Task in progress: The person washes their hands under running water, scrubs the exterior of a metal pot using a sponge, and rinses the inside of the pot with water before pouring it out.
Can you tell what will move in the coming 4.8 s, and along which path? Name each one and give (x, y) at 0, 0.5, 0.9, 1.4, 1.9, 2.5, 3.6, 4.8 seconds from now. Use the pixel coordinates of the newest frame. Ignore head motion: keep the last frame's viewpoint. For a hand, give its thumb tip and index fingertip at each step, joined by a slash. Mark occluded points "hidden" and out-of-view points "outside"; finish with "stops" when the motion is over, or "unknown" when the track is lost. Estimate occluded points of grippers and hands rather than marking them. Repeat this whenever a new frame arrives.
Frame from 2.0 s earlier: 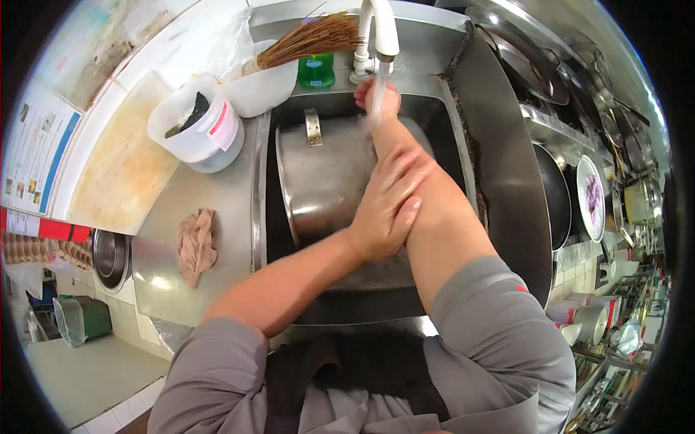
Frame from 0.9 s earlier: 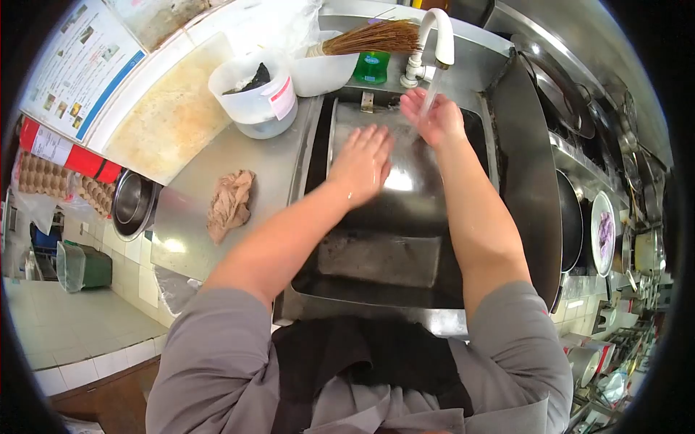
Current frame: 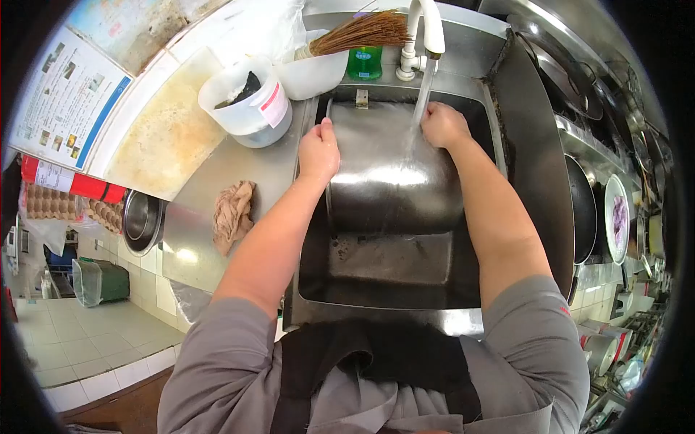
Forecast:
large stainless steel pot: (393, 167) (401, 179) (398, 176) (394, 172) (394, 169) (395, 165) (395, 165) (393, 160)
dark green scouring sponge: (243, 90) (243, 90) (243, 90) (243, 90) (243, 90) hidden (234, 85) (370, 216)
left hand: (326, 120)/(332, 137) (349, 145)/(345, 160) (365, 160)/(360, 138) (353, 114)/(348, 101) (359, 213)/(350, 207) (257, 98)/(249, 99) (232, 77)/(241, 73) (354, 183)/(374, 201)
right hand: (425, 111)/(423, 110) (419, 85)/(403, 92) (412, 91)/(395, 94) (418, 124)/(419, 113) (418, 122)/(423, 111) (420, 122)/(426, 112) (418, 122)/(424, 110) (383, 203)/(379, 199)

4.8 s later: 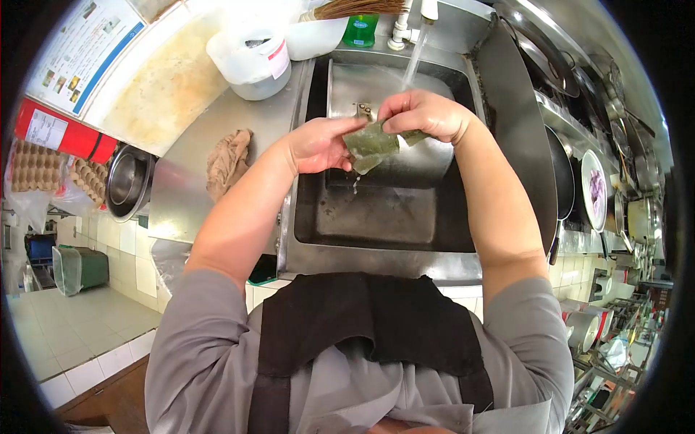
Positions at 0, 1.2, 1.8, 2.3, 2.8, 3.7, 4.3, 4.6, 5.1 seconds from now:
large stainless steel pot: (396, 92) (396, 92) (388, 123) stops
dark green scouring sponge: (372, 144) (352, 113) (289, 92) (348, 108) (348, 134) (343, 124) (323, 72) (323, 152) (346, 117)
left hand: (359, 114)/(374, 135) (342, 110)/(340, 104) (294, 93)/(287, 86) (342, 132)/(351, 109) (342, 152)/(352, 131) (336, 142)/(347, 119) (316, 90)/(329, 73) (316, 171)/(329, 149) (336, 140)/(352, 116)
right hand: (387, 129)/(381, 128) (364, 119)/(368, 110) (420, 129)/(422, 118) (423, 148)/(423, 123) unknown

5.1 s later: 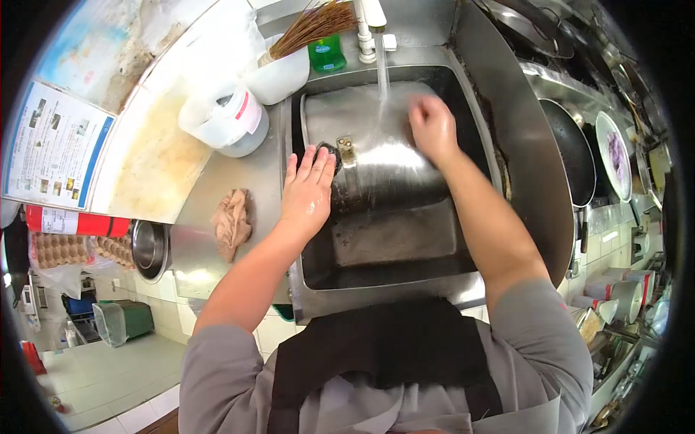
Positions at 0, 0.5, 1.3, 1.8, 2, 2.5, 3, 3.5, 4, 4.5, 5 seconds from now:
large stainless steel pot: (378, 146) (376, 144) (376, 144) (376, 144) (377, 146) (387, 148) (395, 141) stops
dark green scouring sponge: (328, 156) (325, 154) (324, 152) (366, 59) (359, 101) (312, 127) (339, 106) (347, 140) (334, 106) (347, 144) (363, 114)
left hand: (323, 184)/(332, 156) (322, 184)/(330, 156) (323, 181)/(330, 156) (291, 87)/(283, 78) (303, 166)/(309, 171) (317, 168)/(326, 181) (313, 138)/(330, 149) (313, 134)/(331, 144) (314, 138)/(330, 147) (314, 138)/(331, 148) (325, 137)/(331, 150)
right hand: (411, 107)/(410, 98) (379, 38)/(381, 42) (377, 44)/(378, 49) (368, 61)/(368, 64) (371, 102)/(359, 94) (325, 133)/(316, 123) (335, 137)/(332, 118) (345, 165)/(336, 146) (339, 126)/(341, 109) (350, 174)/(336, 152) (377, 132)/(363, 111)

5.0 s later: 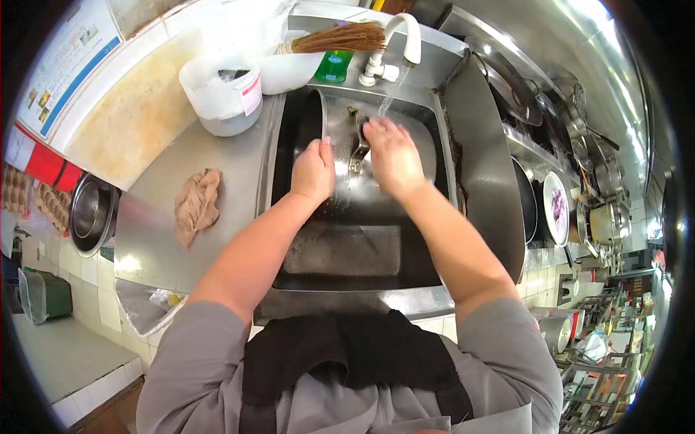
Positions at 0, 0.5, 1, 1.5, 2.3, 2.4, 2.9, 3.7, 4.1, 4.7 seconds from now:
dark green scouring sponge: (368, 129) (370, 140) (366, 112) (367, 146) (386, 126) (384, 121) (362, 149) (336, 104) (327, 116) (335, 112)
left hand: (327, 140)/(324, 153) (328, 138)/(325, 152) (329, 137)/(326, 154) (330, 138)/(327, 153) (327, 138)/(325, 151) (326, 146)/(323, 156) (315, 111)/(320, 136) (312, 126)/(317, 141) (313, 128)/(319, 141) (316, 132)/(320, 146)
right hand: (376, 148)/(369, 126) (379, 158)/(369, 140) (377, 128)/(368, 113) (379, 166)/(371, 148) (394, 140)/(384, 124) (391, 132)/(382, 119) (372, 167)/(358, 154) (328, 126)/(323, 112) (332, 131)/(322, 115) (345, 115)/(337, 106)

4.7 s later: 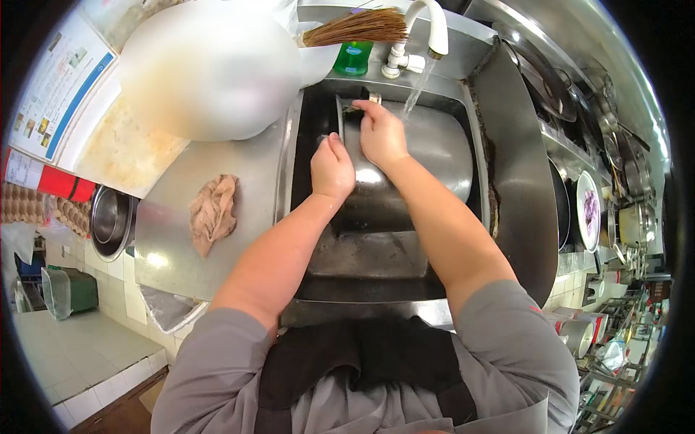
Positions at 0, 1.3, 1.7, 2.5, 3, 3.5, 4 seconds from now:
dark green scouring sponge: (355, 111) (367, 165) (367, 183) (361, 149) (356, 131) (352, 115) (364, 125)
left hand: (335, 134)/(341, 148) (336, 129)/(343, 141) (344, 126)/(350, 144) (350, 168)/(348, 185) (327, 115)/(338, 133) (339, 156)/(348, 162) (322, 137)/(340, 161)
right hand: (367, 114)/(358, 104) (366, 201)/(359, 182) (371, 221)/(361, 195) (369, 179)/(359, 162) (350, 145)/(336, 130) (350, 120)/(354, 109) (369, 134)/(361, 122)

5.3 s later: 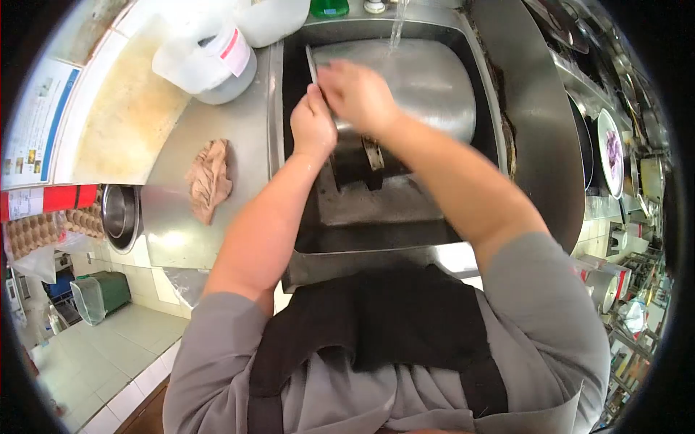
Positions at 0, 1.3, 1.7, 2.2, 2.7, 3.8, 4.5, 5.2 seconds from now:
large stainless steel pot: (393, 111) (385, 106) (384, 102) (381, 97) (385, 103) (394, 100) (402, 102) (401, 103)
dark green scouring sponge: hidden (322, 78) hidden hidden hidden (353, 106) (383, 99) (413, 93)
left hand: (314, 85)/(328, 100) (312, 113)/(330, 125) (288, 86)/(333, 86) (293, 81)/(337, 82) (328, 126)/(333, 138) (323, 92)/(340, 107) (317, 49)/(338, 72) (322, 48)/(326, 64)
right hand: (330, 89)/(321, 79) (324, 100)/(321, 83) (335, 142)/(328, 110) (336, 125)/(326, 87) (331, 74)/(318, 49) (363, 158)/(347, 123) (405, 68)/(400, 51) (413, 116)/(413, 98)

